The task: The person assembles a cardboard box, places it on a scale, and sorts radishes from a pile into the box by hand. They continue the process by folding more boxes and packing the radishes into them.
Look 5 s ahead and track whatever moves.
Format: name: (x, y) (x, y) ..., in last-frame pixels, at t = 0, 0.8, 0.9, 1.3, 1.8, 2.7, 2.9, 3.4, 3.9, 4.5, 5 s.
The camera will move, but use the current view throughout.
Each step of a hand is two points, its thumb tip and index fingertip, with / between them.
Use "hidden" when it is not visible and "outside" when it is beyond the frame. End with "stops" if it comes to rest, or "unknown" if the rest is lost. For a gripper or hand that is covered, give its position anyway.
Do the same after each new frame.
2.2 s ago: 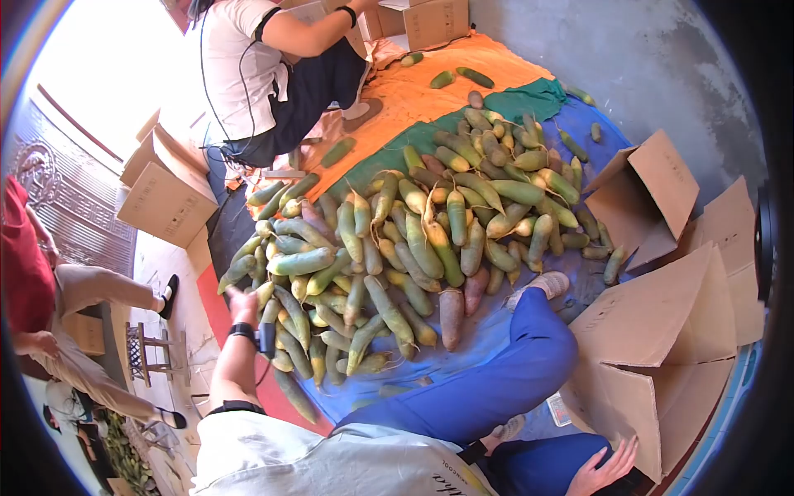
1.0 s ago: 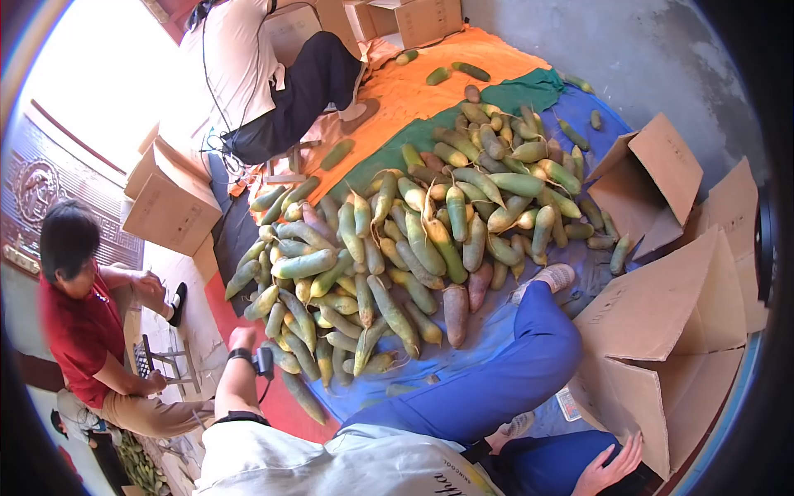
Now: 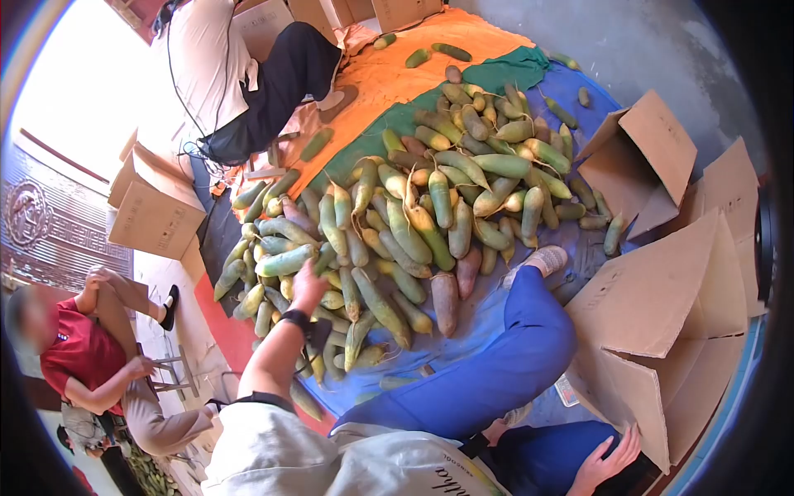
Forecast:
pale green radish: (408, 233) (415, 241) (414, 240) (401, 247) (438, 309) (699, 406) (680, 404) hidden hidden hidden hidden
left hand: (328, 277)/(316, 258) (391, 229)/(392, 220) (387, 231)/(388, 221) (399, 279)/(382, 266) (425, 345)/(416, 323) (404, 334)/(401, 328) (379, 339)/(375, 337) (352, 327)/(345, 316) (364, 303)/(360, 280) unknown
right hand: (617, 437)/(632, 426) (616, 431)/(631, 422) (616, 432)/(631, 422) (616, 439)/(628, 428) (612, 448)/(629, 435) (686, 437)/(708, 426) (680, 424)/(696, 411) (688, 424)/(692, 419) (660, 431)/(673, 423) unknown

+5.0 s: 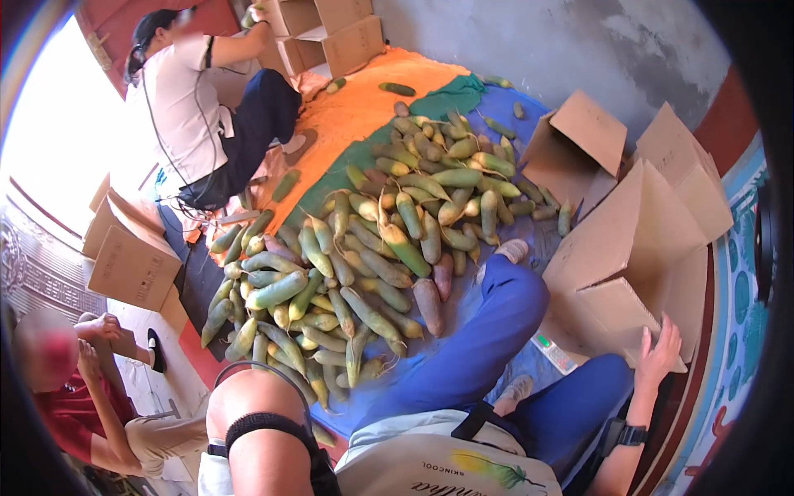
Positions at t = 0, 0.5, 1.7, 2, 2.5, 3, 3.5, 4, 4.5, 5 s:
long gray-green radish: (370, 316) (370, 316) (383, 325) (380, 323) (363, 307) (364, 303) (335, 314) (347, 337) stops

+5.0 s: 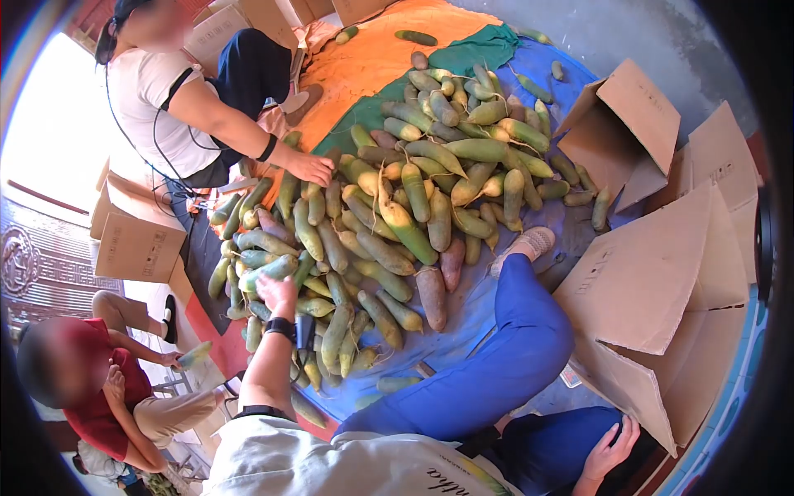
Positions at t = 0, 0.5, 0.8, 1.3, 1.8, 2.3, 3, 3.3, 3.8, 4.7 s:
yellow and green radish with long root: (408, 231) (408, 231) (408, 231) (402, 248) (399, 273) (414, 303) (611, 434) (717, 395) (684, 392) hidden
large open cardboard box: (649, 320) (649, 320) (649, 320) (649, 320) (649, 320) (649, 320) (649, 320) (649, 320) (649, 320) (661, 337)
left hand: (289, 278)/(261, 272) (394, 222)/(393, 198) (384, 202)/(384, 189) (366, 253)/(361, 253) (372, 295)/(369, 303) (326, 341)/(334, 354) (414, 435)/(435, 438) (405, 363)/(407, 369) (367, 340)/(366, 342) (348, 336)/(343, 330)
right hand: (620, 427)/(628, 418) (620, 426)/(627, 416) (620, 419)/(628, 410) (618, 422)/(624, 414) (617, 433)/(623, 425) (609, 447)/(621, 435) (608, 489)/(650, 482) unknown

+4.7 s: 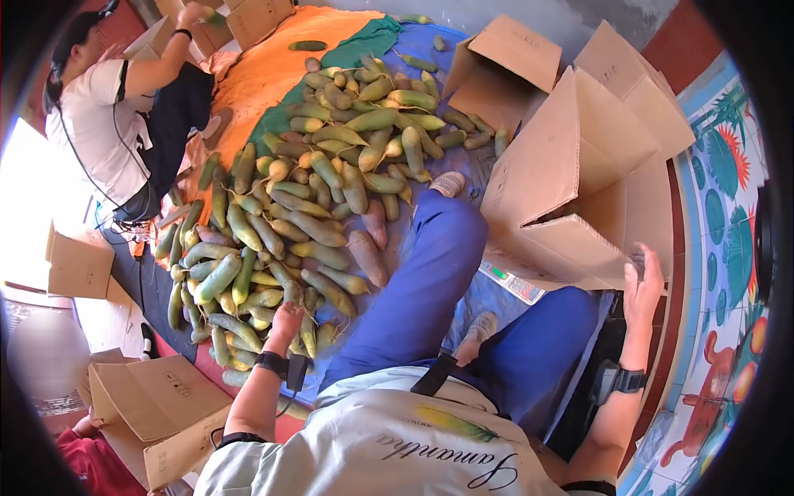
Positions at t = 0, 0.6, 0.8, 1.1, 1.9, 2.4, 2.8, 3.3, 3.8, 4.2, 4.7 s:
large open cardboard box: (574, 196) (565, 198) (575, 204) (580, 195) (586, 204) (579, 197) (584, 196) (592, 193) (597, 195) (595, 195) (586, 197)
left hand: (302, 308)/(297, 306) (291, 327)/(286, 327) (291, 327)/(287, 326) (297, 322)/(288, 315) (306, 313)/(299, 307) (307, 317)/(299, 313) (324, 308)/(320, 305) (337, 297)/(332, 294) (340, 286)/(336, 284) (330, 279)/(320, 261) (293, 291)/(280, 267)
right hand: (627, 262)/(639, 245) (623, 275)/(644, 268) (625, 268)/(646, 261) (626, 261)/(644, 246) (602, 292)/(612, 284) (615, 288)/(626, 279) (599, 291)/(603, 287) (586, 283)/(590, 278) (588, 286)/(591, 284) (587, 286)/(590, 284) (583, 282)/(586, 280)

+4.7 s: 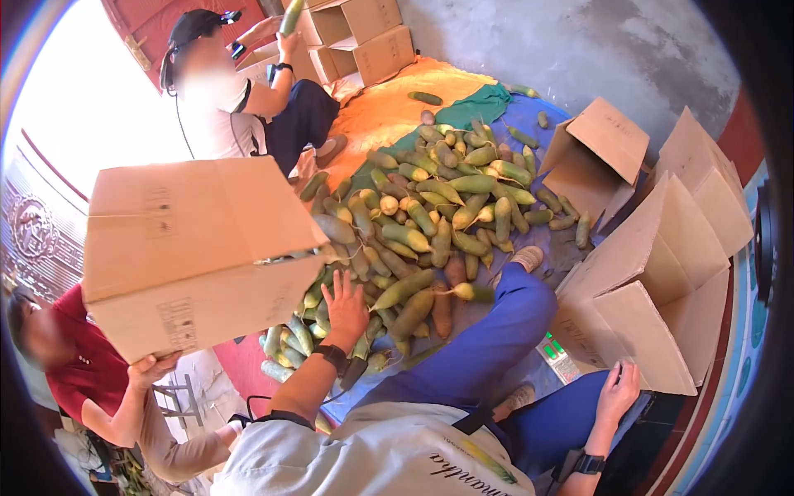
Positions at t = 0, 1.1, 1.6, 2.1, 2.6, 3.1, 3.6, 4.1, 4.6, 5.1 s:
green radish with thin root: (403, 289) (403, 289) (408, 289) (404, 279) (453, 300) (545, 338) (702, 316) hidden hidden hidden
thick gray-green radish: (413, 314) (413, 314) (413, 314) (413, 314) (413, 314) (413, 314) (413, 314) (413, 314) (432, 306) (396, 294)
left hand: (365, 310)/(361, 286) (387, 321)/(385, 316) (392, 328)/(390, 328) (407, 297)/(406, 289) (430, 295)/(436, 293) (460, 305)/(485, 281) (407, 309)/(408, 309) (402, 324)/(400, 319) (441, 318)/(427, 294) (401, 292)/(377, 270)
right hand: (620, 365)/(623, 364) (624, 377)/(627, 377) (623, 375)/(625, 374) (621, 373)/(624, 373) (568, 348)/(581, 331) (562, 370)/(600, 333) (701, 338)/(717, 326) (685, 330)/(688, 322) (698, 327)/(699, 325) (700, 326)/(700, 326)

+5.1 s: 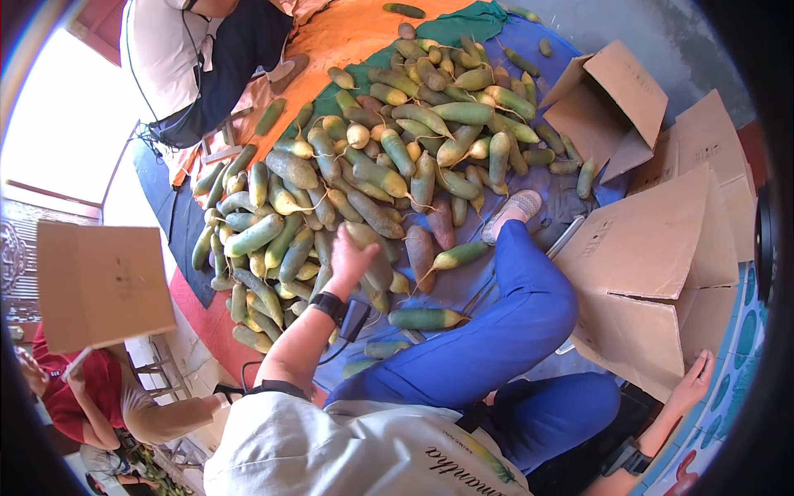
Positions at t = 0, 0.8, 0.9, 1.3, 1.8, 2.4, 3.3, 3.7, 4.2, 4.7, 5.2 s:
thick gray-green radish: (370, 253) (360, 239) stops
small green radish with yellow tip: (460, 255) (463, 254) (453, 257) (488, 293) (577, 394) (713, 340) hidden hidden hidden hidden hidden
dark green radish with yellow tip: (424, 319) (424, 319) (424, 319) (424, 319) (424, 319) (424, 319) (428, 320) (431, 315) (415, 290) (520, 399) (714, 342)
large open cardboard box: (645, 285) (645, 285) (645, 285) (645, 285) (645, 285) (645, 285) (645, 285) (656, 289) (687, 325) stops
left hand: (375, 251)/(344, 224) (427, 278)/(424, 282) (439, 267)/(437, 275) (477, 287)/(466, 306) outside/(523, 495) (403, 311)/(402, 305) (400, 327)/(402, 309) (418, 322)/(406, 313) (396, 296)/(377, 297) (452, 425)/(473, 388) (496, 383)/(509, 369)
right hand: (704, 356)/(703, 352) (704, 360)/(702, 356) (703, 360)/(701, 355) (666, 377)/(675, 364) (539, 395)/(588, 357) (711, 367)/(724, 366) (698, 355)/(695, 357) (701, 350)/(701, 350) (679, 397)/(688, 390) (573, 427)/(605, 425) unknown

